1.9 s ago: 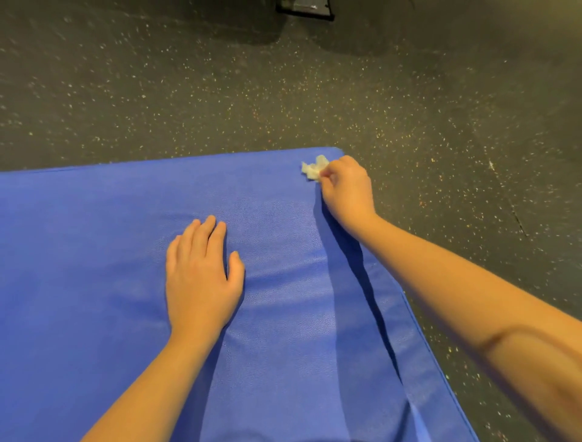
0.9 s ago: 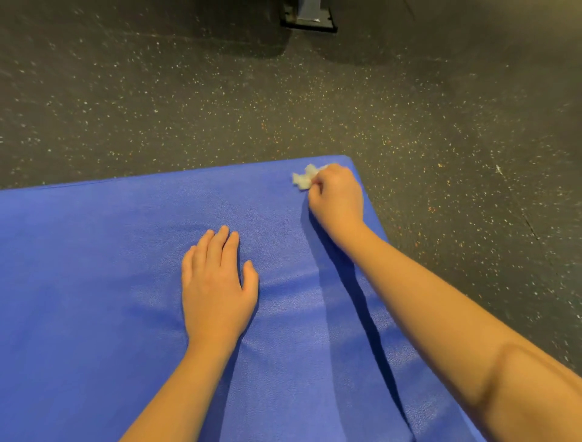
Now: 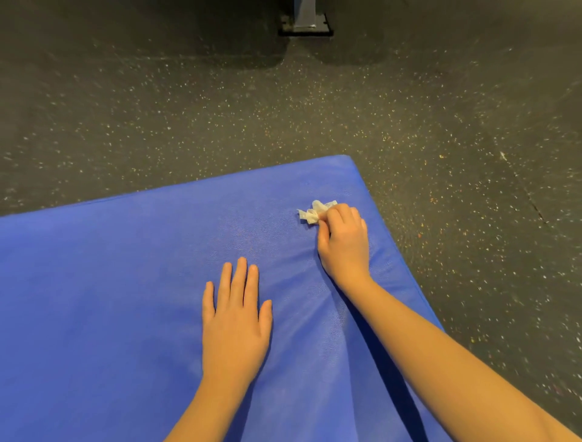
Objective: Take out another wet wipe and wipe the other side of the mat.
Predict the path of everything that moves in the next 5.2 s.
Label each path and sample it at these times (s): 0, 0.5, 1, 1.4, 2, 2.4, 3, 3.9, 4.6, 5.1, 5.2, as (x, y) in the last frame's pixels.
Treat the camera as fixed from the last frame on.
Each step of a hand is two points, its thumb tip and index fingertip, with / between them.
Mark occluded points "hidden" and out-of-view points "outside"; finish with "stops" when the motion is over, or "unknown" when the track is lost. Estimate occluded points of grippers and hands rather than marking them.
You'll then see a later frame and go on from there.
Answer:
white wet wipe: (316, 212) (313, 214) (314, 306) (317, 310) (336, 338) (362, 368) outside outside outside hidden hidden
left hand: (263, 297)/(249, 269) (258, 303)/(247, 275) (258, 303)/(248, 279) (275, 390)/(257, 349) (274, 386)/(256, 344) (274, 387)/(257, 345) outside outside outside outside outside
right hand: (325, 218)/(323, 226) (333, 213)/(327, 210) (334, 298)/(331, 303) (336, 316)/(340, 327) (360, 344)/(363, 350) (387, 380)/(386, 386) outside outside outside unknown

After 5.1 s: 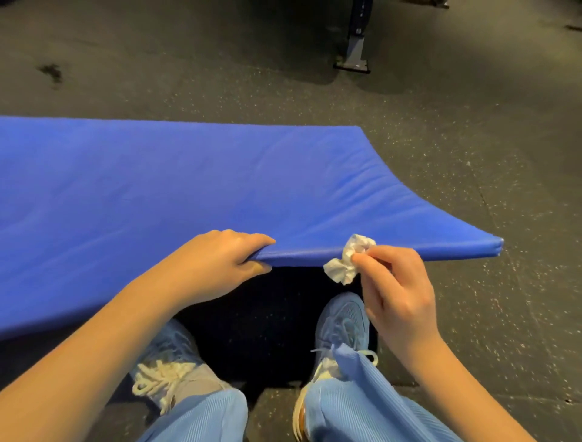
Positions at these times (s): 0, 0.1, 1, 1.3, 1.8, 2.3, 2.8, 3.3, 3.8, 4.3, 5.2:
blue exercise mat: (123, 196) (123, 196) (123, 196) (123, 196) (123, 196) (123, 196) (123, 196) outside outside outside outside
white wet wipe: (348, 260) (323, 256) (291, 245) (330, 228) (383, 219) (305, 237) (312, 224) (298, 125) (285, 191) (303, 172) (255, 207)
left hand: (270, 260)/(276, 248) (269, 258)/(273, 247) (195, 291)/(205, 251) (169, 276)/(176, 243) (314, 249)/(290, 236) (311, 246)/(289, 219) (198, 275)/(201, 236) (125, 212)/(93, 196) (183, 222)/(140, 204) (207, 213)/(169, 202) (165, 235)/(154, 210)
right hand: (370, 256)/(360, 246) (342, 255)/(329, 244) (308, 235)/(294, 220) (335, 228)/(334, 205) (394, 234)/(389, 197) (321, 230)/(307, 207) (340, 220)/(315, 185) (322, 143)/(275, 64) (322, 211)/(288, 153) (339, 177)/(316, 161) (307, 195)/(260, 142)

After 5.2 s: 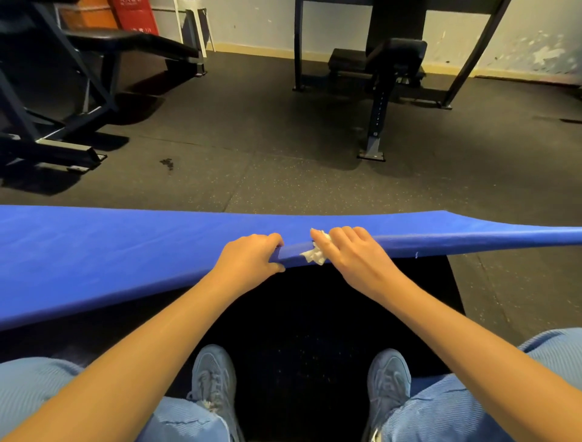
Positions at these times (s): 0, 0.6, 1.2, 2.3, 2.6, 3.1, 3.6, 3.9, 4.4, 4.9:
blue exercise mat: (195, 242) (196, 246) (197, 247) (262, 238) (274, 236) (270, 235) (248, 242) (247, 241) (237, 250) (241, 243)
white wet wipe: (316, 252) (320, 254) (321, 248) (355, 252) (300, 254) (286, 259) (289, 257) (252, 273) (258, 273) (223, 278)
left hand: (278, 261)/(273, 251) (276, 258)/(261, 257) (277, 259)/(262, 256) (260, 252)/(244, 243) (270, 257)/(256, 245) (270, 259)/(253, 250) (207, 273)/(193, 266) (232, 273)/(215, 266) (175, 286)/(166, 281) (203, 276)/(190, 264)
right hand: (337, 248)/(319, 226) (327, 255)/(318, 233) (328, 252)/(324, 240) (364, 263)/(357, 243) (301, 263)/(303, 235) (285, 264)/(292, 234) (288, 250)/(293, 243) (251, 267)/(254, 252) (257, 268)/(265, 267) (220, 273)/(223, 262)

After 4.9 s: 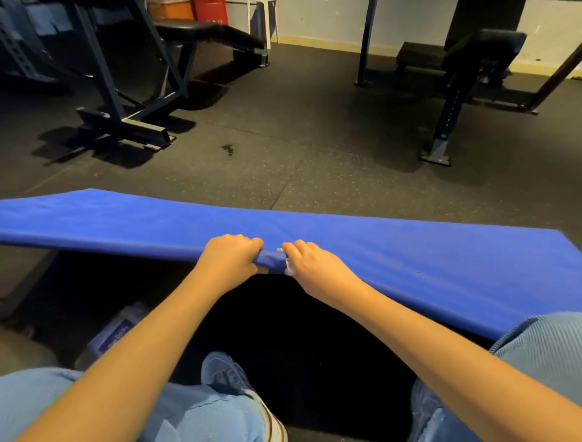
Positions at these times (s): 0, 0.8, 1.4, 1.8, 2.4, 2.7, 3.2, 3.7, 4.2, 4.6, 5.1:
blue exercise mat: (296, 232) (318, 244) (359, 246) (361, 251) (357, 253) (358, 251) (354, 257) stops
white wet wipe: (287, 262) (345, 282) (347, 283) (338, 282) (308, 275) (317, 270) (294, 273) (306, 275) (306, 282) (286, 268) (249, 258)
left hand: (267, 258)/(256, 245) (250, 262)/(234, 255) (315, 267)/(299, 255) (311, 269)/(296, 257) (299, 267)/(291, 258) (257, 263)/(244, 249) (267, 253)/(253, 243) (265, 258)/(255, 245) (305, 283)/(306, 271) (277, 268)/(270, 272) (242, 268)/(241, 258)
right hand: (286, 257)/(287, 247) (355, 287)/(351, 286) (340, 283)/(341, 259) (343, 287)/(333, 276) (313, 288)/(314, 264) (328, 276)/(313, 258) (289, 283)/(293, 255) (310, 292)/(309, 269) (302, 293)/(307, 280) (308, 282)/(306, 273) (304, 276)/(316, 276)

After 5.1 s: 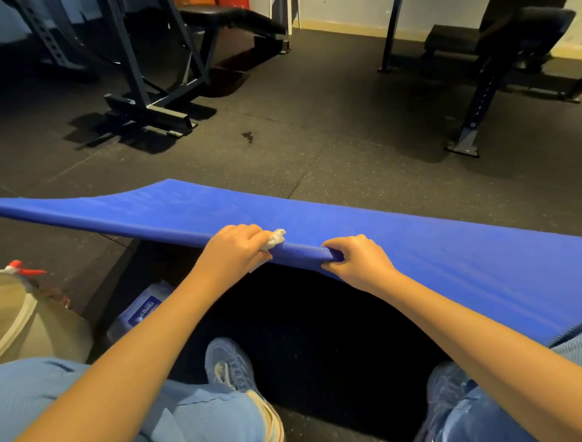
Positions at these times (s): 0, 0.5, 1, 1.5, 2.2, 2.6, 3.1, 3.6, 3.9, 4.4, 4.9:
blue exercise mat: (382, 242) (367, 242) (359, 242) (350, 242) (329, 235) (340, 221) (329, 227) (312, 218) (295, 209) (302, 206) (301, 209)
white wet wipe: (274, 240) (262, 239) (205, 229) (215, 228) (172, 176) (184, 184) (163, 199) (169, 202) (170, 189) (165, 175) (162, 172)
left hand: (267, 248)/(265, 240) (257, 238)/(252, 240) (194, 227)/(194, 231) (193, 233)/(203, 227) (157, 181)/(155, 181) (179, 190)/(190, 175) (133, 211)/(139, 203) (140, 206)/(147, 207) (147, 198)/(152, 196) (150, 179)/(139, 183) (152, 194)/(153, 171)
right hand: (327, 260)/(339, 260) (290, 254)/(293, 246) (288, 254)/(278, 239) (285, 261)/(277, 245) (246, 219)/(258, 212) (249, 216)/(240, 201) (243, 228)/(243, 224) (190, 222)/(201, 217) (182, 208)/(195, 204) (188, 198)/(203, 198) (184, 198)/(198, 197)

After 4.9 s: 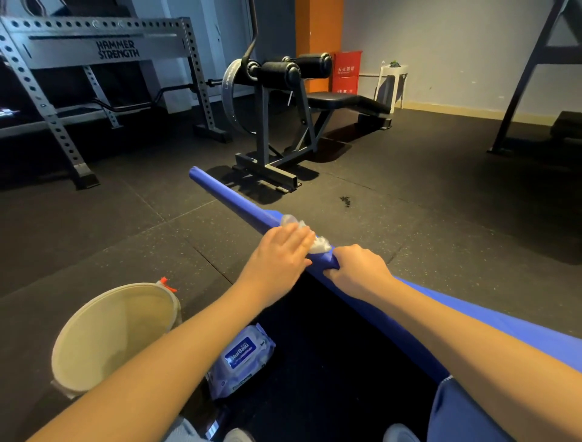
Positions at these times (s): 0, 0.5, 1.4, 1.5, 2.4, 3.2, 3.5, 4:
blue exercise mat: (446, 305) (449, 308) (410, 288) (406, 285) (383, 278) (361, 272) (360, 279) (328, 291)
white wet wipe: (314, 242) (278, 234) (258, 235) (254, 236) (229, 212) (184, 214) (174, 249) (142, 307)
left hand: (304, 259)/(305, 238) (263, 245)/(273, 225) (235, 249)/(248, 228) (229, 254)/(240, 235) (216, 212)/(223, 194) (174, 218)/(183, 224) (168, 239)/(174, 253) (131, 299)/(135, 313)
right hand: (326, 267)/(338, 268) (327, 273)/(340, 271) (296, 268)/(307, 263) (295, 267)/(305, 262) (271, 254)/(287, 254) (261, 265)/(274, 264) (255, 282)/(262, 277) (229, 336)/(236, 321)

